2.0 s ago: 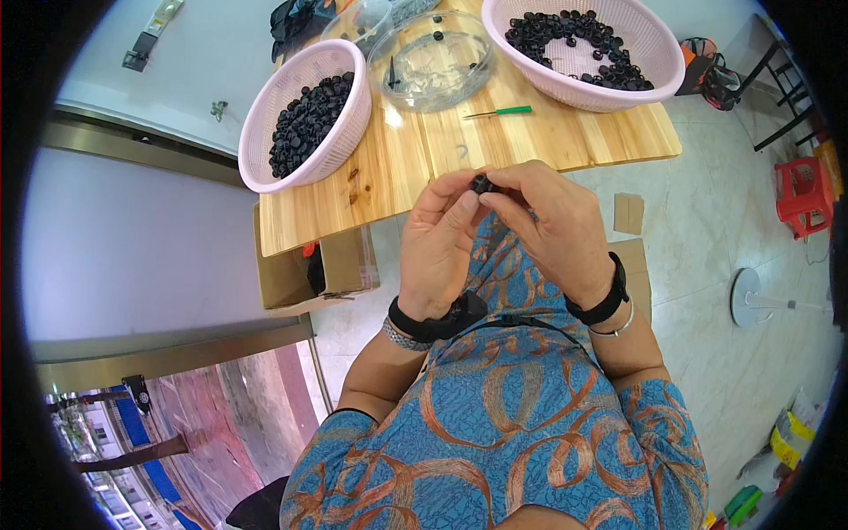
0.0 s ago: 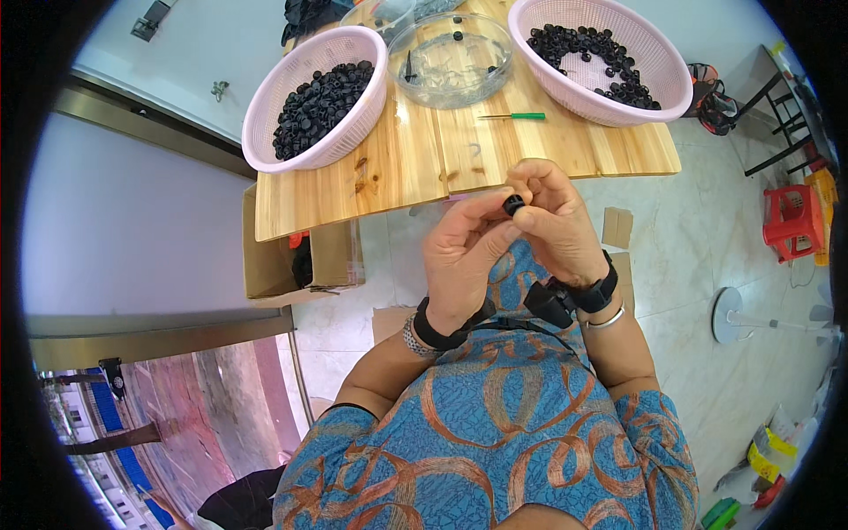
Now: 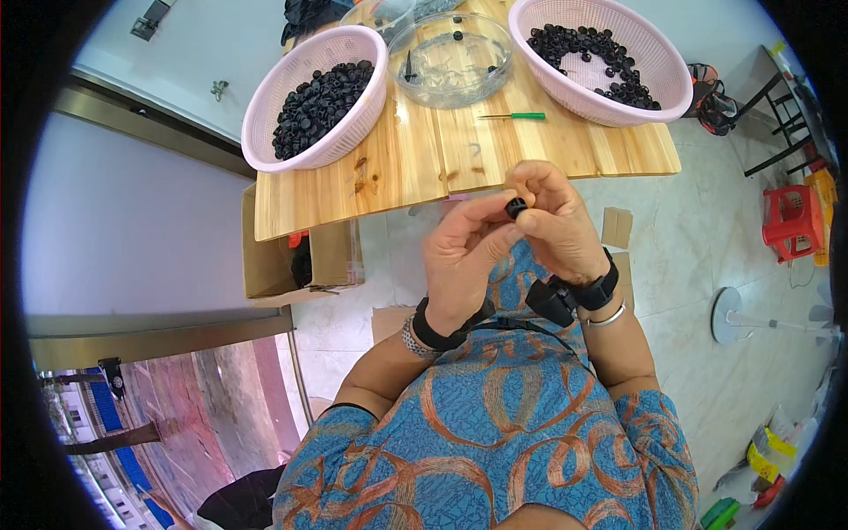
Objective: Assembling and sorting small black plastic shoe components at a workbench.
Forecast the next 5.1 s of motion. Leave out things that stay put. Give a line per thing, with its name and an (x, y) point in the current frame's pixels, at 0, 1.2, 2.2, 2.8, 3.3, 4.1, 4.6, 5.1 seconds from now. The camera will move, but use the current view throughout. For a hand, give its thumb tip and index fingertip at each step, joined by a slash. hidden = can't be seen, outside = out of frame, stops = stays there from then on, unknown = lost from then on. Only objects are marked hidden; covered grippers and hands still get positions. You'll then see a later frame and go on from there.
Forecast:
black round plastic assembly: (515, 207) (515, 207) (493, 177) (490, 169) (387, 119) hidden hidden hidden
left hand: (508, 230)/(502, 197) (504, 228)/(507, 196) (466, 169)/(500, 163) (465, 154)/(503, 169) (369, 117)/(392, 117) (377, 27)/(378, 25) (384, 38)/(384, 29) outside
right hand: (515, 212)/(521, 184) (503, 225)/(523, 193) (491, 196)/(502, 155) (491, 187)/(500, 159) (494, 164)/(503, 136) (512, 156)/(515, 142) (518, 167)/(523, 150) (480, 98)/(482, 86)

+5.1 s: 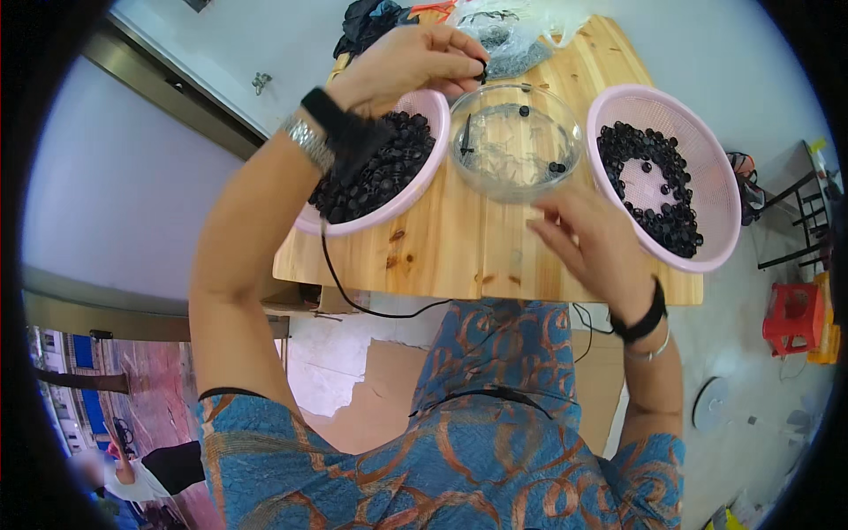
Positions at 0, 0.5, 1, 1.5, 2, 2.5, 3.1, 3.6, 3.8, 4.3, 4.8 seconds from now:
small black plastic cap: (482, 72) (439, 111) (538, 103) (491, 110) (419, 287) (444, 288) (452, 239) (483, 278) (499, 293) (516, 302) (560, 296)
small metal spring clip: hidden hidden hidden hidden hidden hidden (495, 226) (492, 294) (507, 300) (534, 296) (557, 293)
left hand: (476, 66)/(481, 65) (418, 107)/(436, 103) (504, 105)/(507, 92) (478, 95)/(495, 94) (408, 292)/(418, 275) (434, 295)/(442, 277) (437, 255)/(449, 225) (464, 288)/(480, 262) (483, 300)/(492, 276) (504, 308)/(513, 288) (538, 297)/(552, 279)
right hand: (544, 223)/(549, 208) (446, 127)/(455, 112) (542, 106)/(545, 105) (501, 120)/(507, 113) (507, 159)/(510, 148) (502, 149)/(509, 148) (506, 233)/(497, 217) (510, 302)/(503, 291) (523, 311)/(522, 300) (535, 318)/(540, 300) (563, 318)/(573, 292)

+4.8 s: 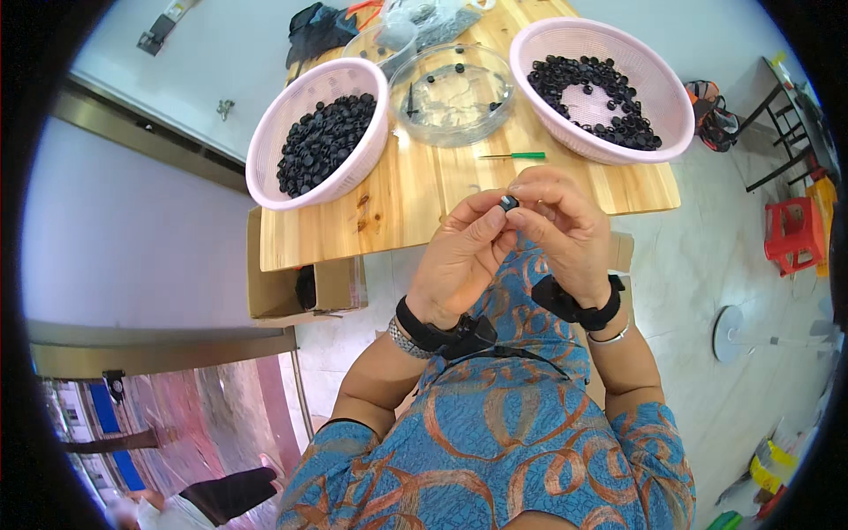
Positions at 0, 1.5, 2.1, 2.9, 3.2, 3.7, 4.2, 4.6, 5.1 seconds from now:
small black plastic cap: (509, 203) (643, 223) (644, 233) (655, 244) (662, 233) (667, 235) (605, 237) (583, 246) (576, 243)
black plastic ring housing: hidden hidden hidden hidden hidden (657, 128) (580, 219) (548, 222) (555, 231)
left hand: (488, 210)/(499, 192) (631, 221)/(631, 211) (634, 224)/(629, 210) (580, 88)/(583, 81) (575, 87)/(573, 86) (656, 122)/(661, 120) (575, 225)/(581, 203) (536, 227)/(553, 209) (543, 234)/(555, 212)
right hand: (516, 221)/(518, 192) (644, 234)/(640, 210) (643, 246)/(643, 219) (651, 255)/(655, 234) (661, 245)/(662, 225) (668, 246)/(667, 223) (603, 253)/(610, 228) (582, 259)/(594, 242) (575, 256)/(590, 241)

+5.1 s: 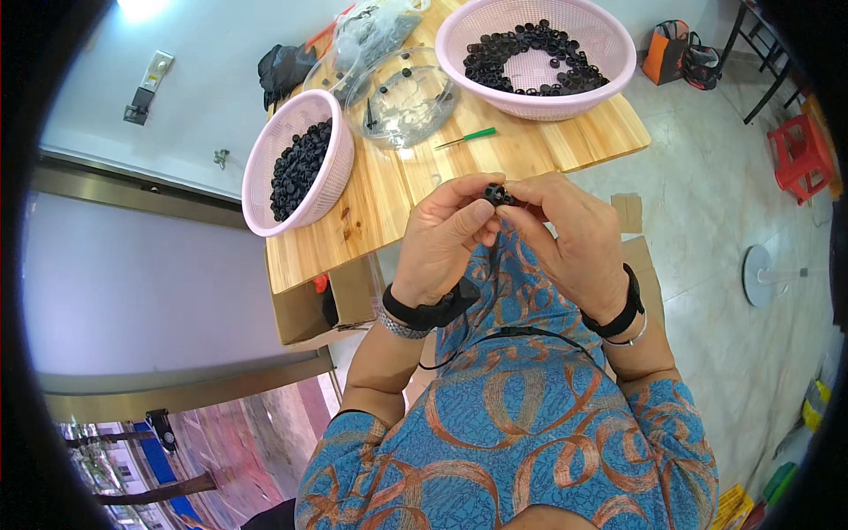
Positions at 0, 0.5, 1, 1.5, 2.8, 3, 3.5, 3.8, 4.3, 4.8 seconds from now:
small black plastic cap: (509, 200) (510, 200) (517, 201) (507, 206) (506, 203) (507, 203) (504, 204) (501, 212) (505, 239) (508, 256)
black plastic ring housing: (494, 195) (496, 197) (490, 194) (493, 202) (488, 198) (492, 199) (499, 202) (499, 212) (504, 239) (507, 256)
left hand: (480, 201)/(492, 177) (482, 204)/(497, 181) (475, 202)/(489, 179) (482, 213)/(490, 189) (469, 204)/(485, 185) (476, 207)/(489, 186) (486, 211)/(492, 190) (486, 217)/(492, 198) (484, 237)/(501, 231) (492, 245)/(510, 247)
right hand: (512, 213)/(521, 194) (519, 213)/(527, 195) (521, 215)/(526, 194) (519, 219)/(526, 205) (514, 220)/(523, 203) (517, 218)/(526, 202) (517, 220)/(525, 204) (517, 225)/(525, 210) (513, 262)/(505, 227) (515, 270)/(519, 244)

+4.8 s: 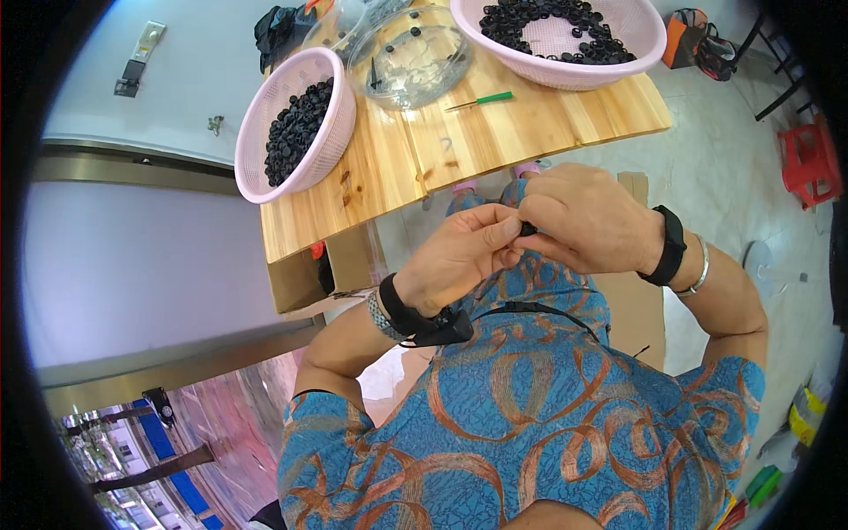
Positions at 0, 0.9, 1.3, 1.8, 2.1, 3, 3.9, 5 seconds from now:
small black plastic cap: (527, 229) (536, 224) (526, 213) (417, 155) (259, 124) hidden hidden hidden
black plastic ring housing: (526, 229) (535, 224) (525, 213) (417, 155) (259, 124) hidden hidden hidden
small black plastic cap: hidden hidden hidden hidden hidden hidden (317, 64) (362, 190)
left hand: (510, 217)/(528, 220) (513, 213)/(530, 226) (507, 214)/(527, 224) (398, 163)/(425, 151) (257, 138)/(260, 121) (356, 44)/(356, 42) (303, 69)/(318, 54) (357, 203)/(358, 182)
right hand: (535, 245)/(540, 218) (539, 247)/(542, 217) (530, 237)/(527, 209) (517, 195)/(507, 161) (509, 194)/(503, 174) (515, 178)/(513, 166) (412, 72)/(416, 68) (394, 59)/(399, 59)

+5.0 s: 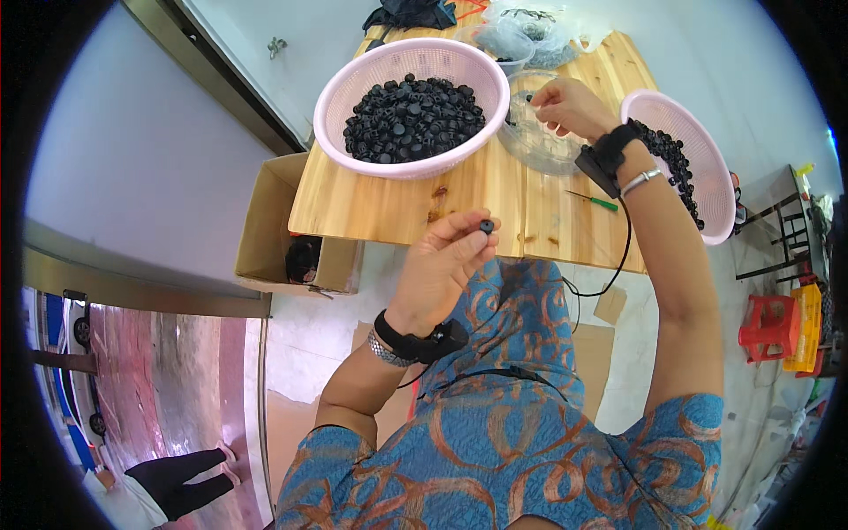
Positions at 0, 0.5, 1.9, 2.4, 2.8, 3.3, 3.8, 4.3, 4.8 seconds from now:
small black plastic cap: (486, 227) (521, 194) (572, 168) (593, 204) (597, 210) (591, 218) (587, 258) (592, 246) (608, 229)
small metal spring clip: hidden (565, 110) (593, 165) (600, 200) hidden hidden hidden hidden hidden
left hand: (475, 237)/(483, 217) (508, 203)/(517, 184) (565, 175)/(565, 152) (584, 217)/(582, 191) (591, 222)/(589, 199) (582, 224)/(588, 206) (579, 262)/(586, 250) (584, 251)/(591, 236) (596, 236)/(604, 218)
right hand: (543, 115)/(542, 117) (569, 115)/(558, 107) (613, 157)/(605, 154) (614, 203)/(609, 195) (613, 219)/(614, 209) (689, 190)/(686, 186) (657, 196)/(659, 194) (657, 187)/(653, 185) (617, 257)/(628, 237)

